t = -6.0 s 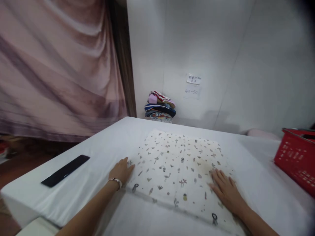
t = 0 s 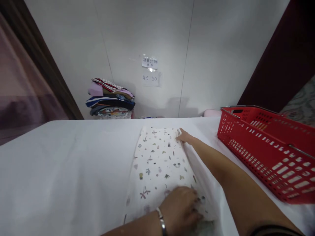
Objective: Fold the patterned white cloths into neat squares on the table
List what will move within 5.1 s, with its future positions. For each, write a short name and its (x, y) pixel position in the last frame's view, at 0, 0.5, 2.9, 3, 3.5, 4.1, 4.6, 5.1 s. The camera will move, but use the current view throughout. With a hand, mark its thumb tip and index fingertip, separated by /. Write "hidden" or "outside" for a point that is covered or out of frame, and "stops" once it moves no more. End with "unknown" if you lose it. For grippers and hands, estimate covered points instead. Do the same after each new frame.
patterned white cloth: (161, 170) (164, 175) (160, 174) (159, 169) (159, 177) (158, 179) (156, 180) (148, 181)
left hand: (199, 216)/(195, 201) (134, 166)/(133, 164) (137, 156)/(136, 159) (136, 167)/(135, 168) outside/(134, 215) (113, 235)/(118, 229) (114, 235)/(118, 228) (92, 219)/(93, 210)
right hand: (175, 139)/(180, 128) (184, 164)/(187, 149) (198, 193)/(203, 179) (198, 196)/(202, 181) (206, 211)/(205, 184) (204, 219)/(202, 189) (205, 217)/(204, 189) outside/(188, 202)

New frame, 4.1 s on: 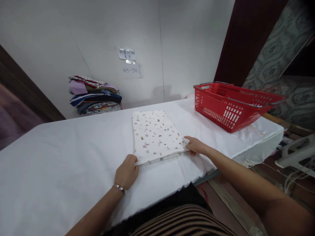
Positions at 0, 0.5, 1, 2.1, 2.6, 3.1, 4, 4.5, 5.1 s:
patterned white cloth: (155, 135) (154, 137) (149, 135) (137, 141) (131, 148) (115, 100) (134, 134) stops
left hand: (135, 165)/(137, 163) (135, 166)/(137, 162) (119, 159)/(118, 156) (135, 165)/(143, 154) unknown
right hand: (186, 148)/(185, 137) (187, 148)/(186, 137) (178, 154)/(176, 143) (168, 132)/(165, 136) (168, 127)/(167, 128) (156, 77)/(156, 77) (170, 132)/(172, 132) (167, 136)/(165, 134) (153, 141)/(150, 142)

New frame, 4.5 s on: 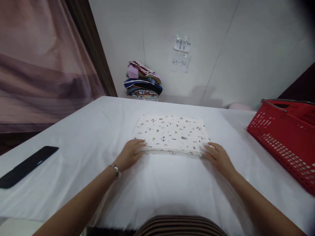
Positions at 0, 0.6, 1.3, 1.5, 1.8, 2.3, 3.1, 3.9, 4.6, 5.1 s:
left hand: (143, 151)/(146, 146) (165, 148)/(167, 147) (165, 148)/(165, 149) (165, 146)/(165, 148) (165, 148)/(165, 149) (166, 152)/(168, 150) (168, 150)/(172, 150) (185, 148)/(183, 151) (185, 151)/(186, 151) (200, 155)/(200, 151)
right hand: (206, 153)/(204, 149) (189, 151)/(184, 149) (189, 153)/(185, 150) (189, 153)/(184, 151) (193, 151)/(186, 148) (196, 154)/(188, 148) (206, 153)/(200, 150) (210, 152)/(206, 153) (215, 148)/(218, 155) (213, 148)/(219, 153)

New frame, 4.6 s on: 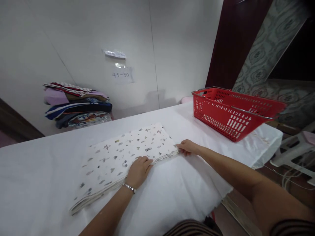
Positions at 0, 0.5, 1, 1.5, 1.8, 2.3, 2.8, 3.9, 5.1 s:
left hand: (152, 164)/(153, 163) (166, 159)/(166, 155) (174, 150)/(173, 152) (174, 149)/(173, 154) (174, 150)/(173, 154) (175, 150)/(174, 153) (173, 148)/(173, 154) (175, 149)/(175, 153) (154, 167)/(155, 165)

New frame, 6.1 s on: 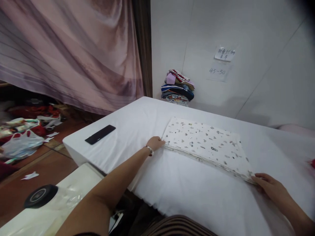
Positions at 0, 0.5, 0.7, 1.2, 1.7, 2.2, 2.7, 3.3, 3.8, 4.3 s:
left hand: (164, 140)/(161, 144) (163, 142)/(159, 145) (163, 141)/(161, 141) (176, 147)/(177, 147) (175, 146)/(176, 147) (177, 149)/(178, 148) (178, 148)/(179, 148) (180, 148)/(183, 147) (180, 147)/(181, 148) (180, 147)/(183, 147)
right hand: (252, 174)/(253, 177) (253, 175)/(254, 173) (253, 175)/(255, 173) (214, 161)/(209, 159) (212, 159)/(208, 159) (212, 162)/(208, 159) (213, 161)/(208, 158) stops

